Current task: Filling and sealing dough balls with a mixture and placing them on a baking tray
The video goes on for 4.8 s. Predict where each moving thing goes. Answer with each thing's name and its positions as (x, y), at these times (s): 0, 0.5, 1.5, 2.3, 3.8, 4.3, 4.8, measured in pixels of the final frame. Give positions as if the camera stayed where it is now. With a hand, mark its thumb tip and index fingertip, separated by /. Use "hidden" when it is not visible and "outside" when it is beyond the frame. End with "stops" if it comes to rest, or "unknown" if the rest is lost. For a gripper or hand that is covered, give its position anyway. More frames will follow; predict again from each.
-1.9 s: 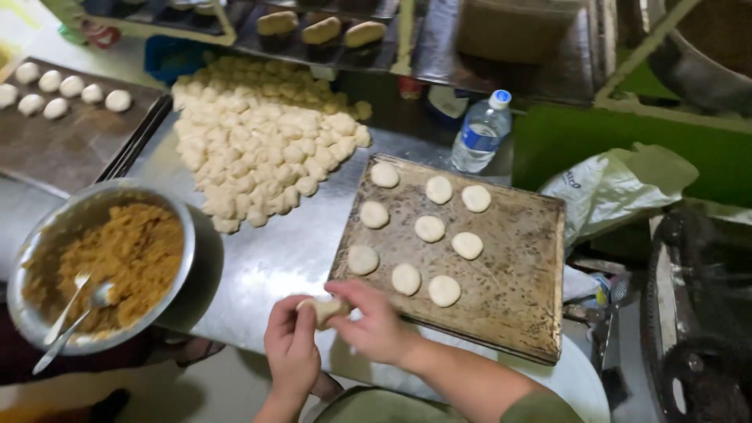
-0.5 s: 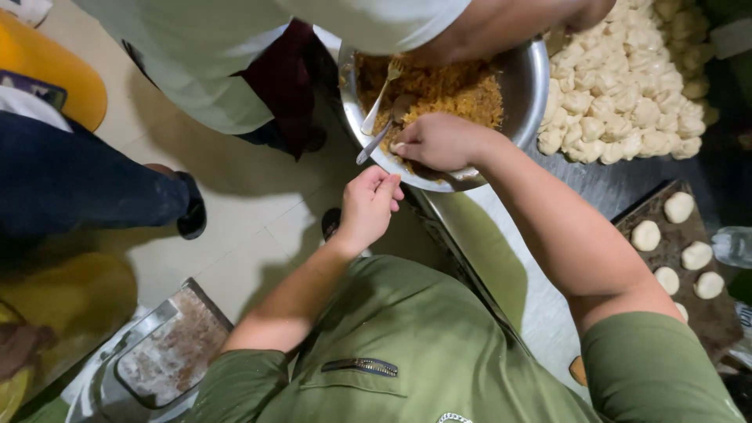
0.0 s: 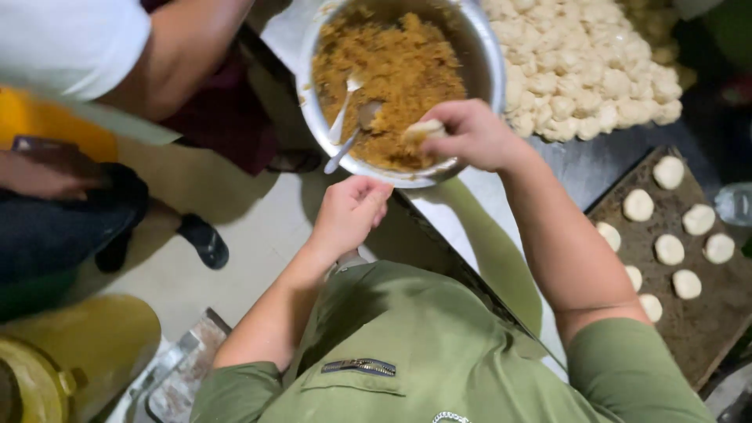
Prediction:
filled dough ball: (423, 130) (503, 180) (484, 243) (479, 245) (725, 264) stops
left hand: (389, 185)/(390, 190) (546, 180)/(545, 178) (522, 264)/(514, 263) (504, 254)/(510, 248) (496, 261)/(489, 221) (628, 140)/(635, 116) (697, 250)/(685, 251)
right hand: (424, 153)/(417, 132) (547, 200)/(554, 183) (531, 267)/(529, 266) (519, 264)/(522, 263) (733, 317)/(721, 314) (682, 384)/(675, 375) (672, 349)/(687, 333)

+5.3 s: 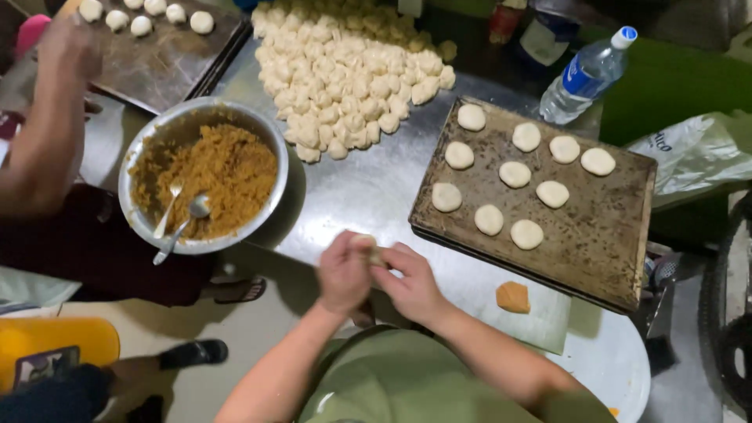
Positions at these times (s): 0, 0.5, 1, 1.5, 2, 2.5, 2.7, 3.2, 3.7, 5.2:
filled dough ball: (367, 248) (306, 266) (240, 191) (214, 232) (217, 208) (333, 247) (369, 263) (378, 279) (364, 267) (565, 252)
left hand: (366, 237)/(369, 249) (266, 259)/(247, 239) (223, 265)/(230, 263) (211, 254)/(226, 263) (196, 257)/(214, 264) (307, 241)/(318, 235) (355, 251)/(355, 249) (377, 274)/(375, 260) (355, 269)/(356, 264) (333, 272)/(335, 257)
right hand: (373, 268)/(372, 265) (313, 264)/(313, 263) (224, 204)/(231, 199) (194, 239)/(210, 239) (215, 217)/(212, 213) (336, 251)/(332, 238) (370, 261)/(368, 247) (381, 299)/(387, 257) (361, 268)/(365, 268) (535, 259)/(548, 255)

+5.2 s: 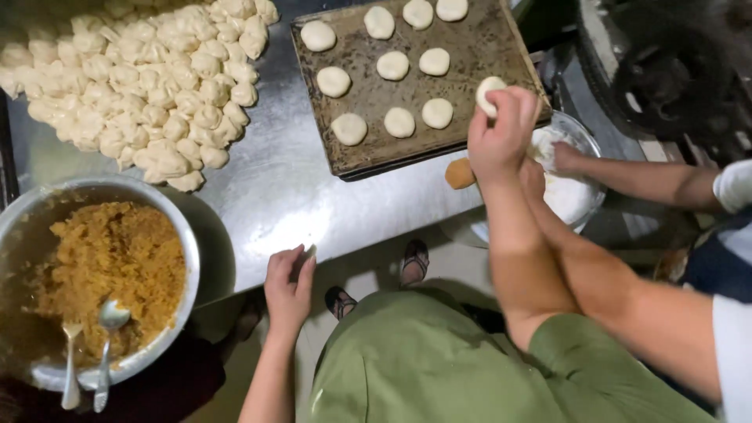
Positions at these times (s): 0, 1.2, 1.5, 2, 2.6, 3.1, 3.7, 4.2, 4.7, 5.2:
filled dough ball: (490, 95) (476, 102) stops
filled dough ball: hidden (256, 43) (339, 195) (301, 322) (216, 337) (116, 340) (138, 265) (235, 214) (289, 212) (268, 176)
left hand: (311, 259)/(302, 245) (255, 49)/(262, 51) (333, 193)/(338, 186) (260, 317)/(267, 302) (203, 398)/(145, 377) (158, 343)/(179, 343) (120, 348)/(126, 337) (217, 216)/(226, 213) (273, 209)/(267, 207) (252, 179)/(252, 174)
right hand: (472, 118)/(480, 106) (385, 183)/(389, 155) (341, 203)/(334, 179) (305, 303)/(307, 301) (208, 326)/(211, 318) (113, 345)/(129, 338) (134, 265)/(129, 264) (242, 225)/(224, 206) (286, 214)/(283, 197) (290, 137)/(290, 139)

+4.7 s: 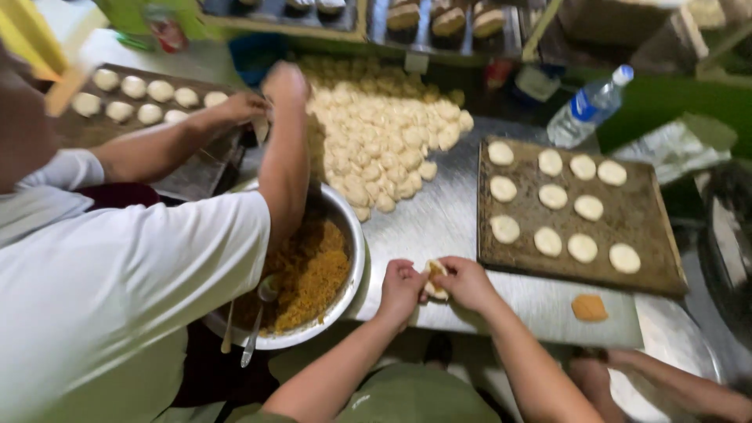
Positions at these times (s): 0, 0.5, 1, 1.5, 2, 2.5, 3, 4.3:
filled dough ball: (436, 280) (440, 244) (401, 285) (413, 282) (438, 302) (419, 292) (425, 299) (433, 299)
left hand: (428, 272)/(418, 267) (433, 243)/(432, 238) (393, 290)/(392, 283) (399, 279)/(403, 269) (426, 296)/(429, 285) (423, 294)/(419, 287) (433, 302)/(431, 301) (428, 304)/(429, 297)
right hand: (433, 280)/(433, 265) (490, 227)/(483, 227) (450, 316)/(454, 306) (426, 281)/(421, 270) (440, 297)/(443, 290) (438, 300)/(427, 282) (440, 304)/(439, 302) (433, 301)/(435, 295)

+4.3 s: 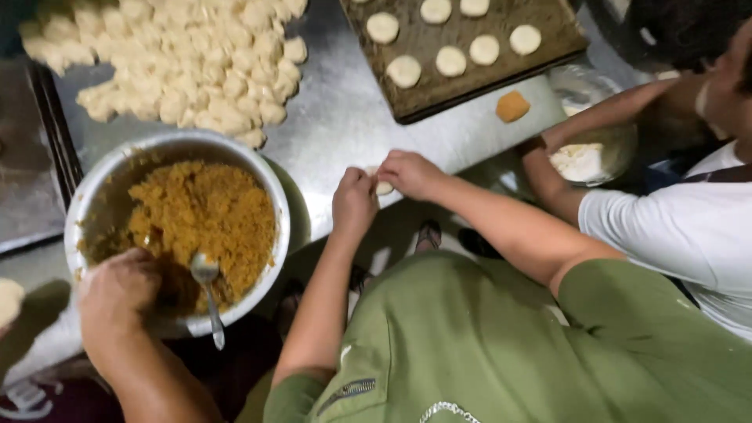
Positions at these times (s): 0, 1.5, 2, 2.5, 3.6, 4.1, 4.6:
filled dough ball: (381, 181) (512, 1) stops
filled dough ball: hidden hidden (414, 30) (354, 176) (205, 325) (226, 243) (342, 147)
left hand: (374, 186)/(372, 180) (328, 63)/(316, 42) (385, 50)/(384, 43) (316, 182)/(320, 177) (255, 305)/(257, 311) (230, 276)/(217, 269) (331, 161)/(317, 154)
right hand: (378, 180)/(377, 174) (486, 15)/(485, 13) (403, 53)/(391, 41) (350, 160)/(343, 160) (233, 300)/(246, 287) (246, 222)/(229, 222) (333, 150)/(322, 142)

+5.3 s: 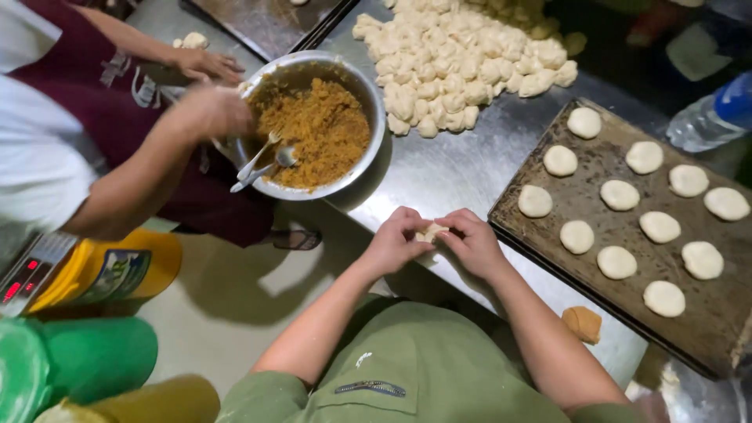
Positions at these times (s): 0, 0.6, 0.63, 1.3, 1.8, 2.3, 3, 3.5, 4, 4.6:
filled dough ball: (429, 234) (445, 239) (445, 238) (444, 236) (567, 209) outside (747, 222) stops
small dough piece: hidden hidden hidden hidden hidden hidden (507, 119) (414, 145) (386, 206) (323, 141)
left hand: (433, 247)/(430, 225) (421, 239)/(424, 212) (423, 239)/(428, 214) (419, 239)/(427, 225) (411, 220)/(413, 207) (424, 203)/(421, 192) (496, 116)/(490, 115) (421, 135)/(418, 140) (397, 214)/(382, 171) (295, 218)/(297, 211)
right hand: (437, 234)/(436, 221) (450, 248)/(463, 233) (447, 246)/(458, 233) (433, 237)/(441, 226) (573, 215)/(597, 203) (747, 208)/(743, 210) (521, 174)/(532, 154) (415, 170)/(416, 167) (390, 201)/(391, 198) (326, 151)/(329, 148)

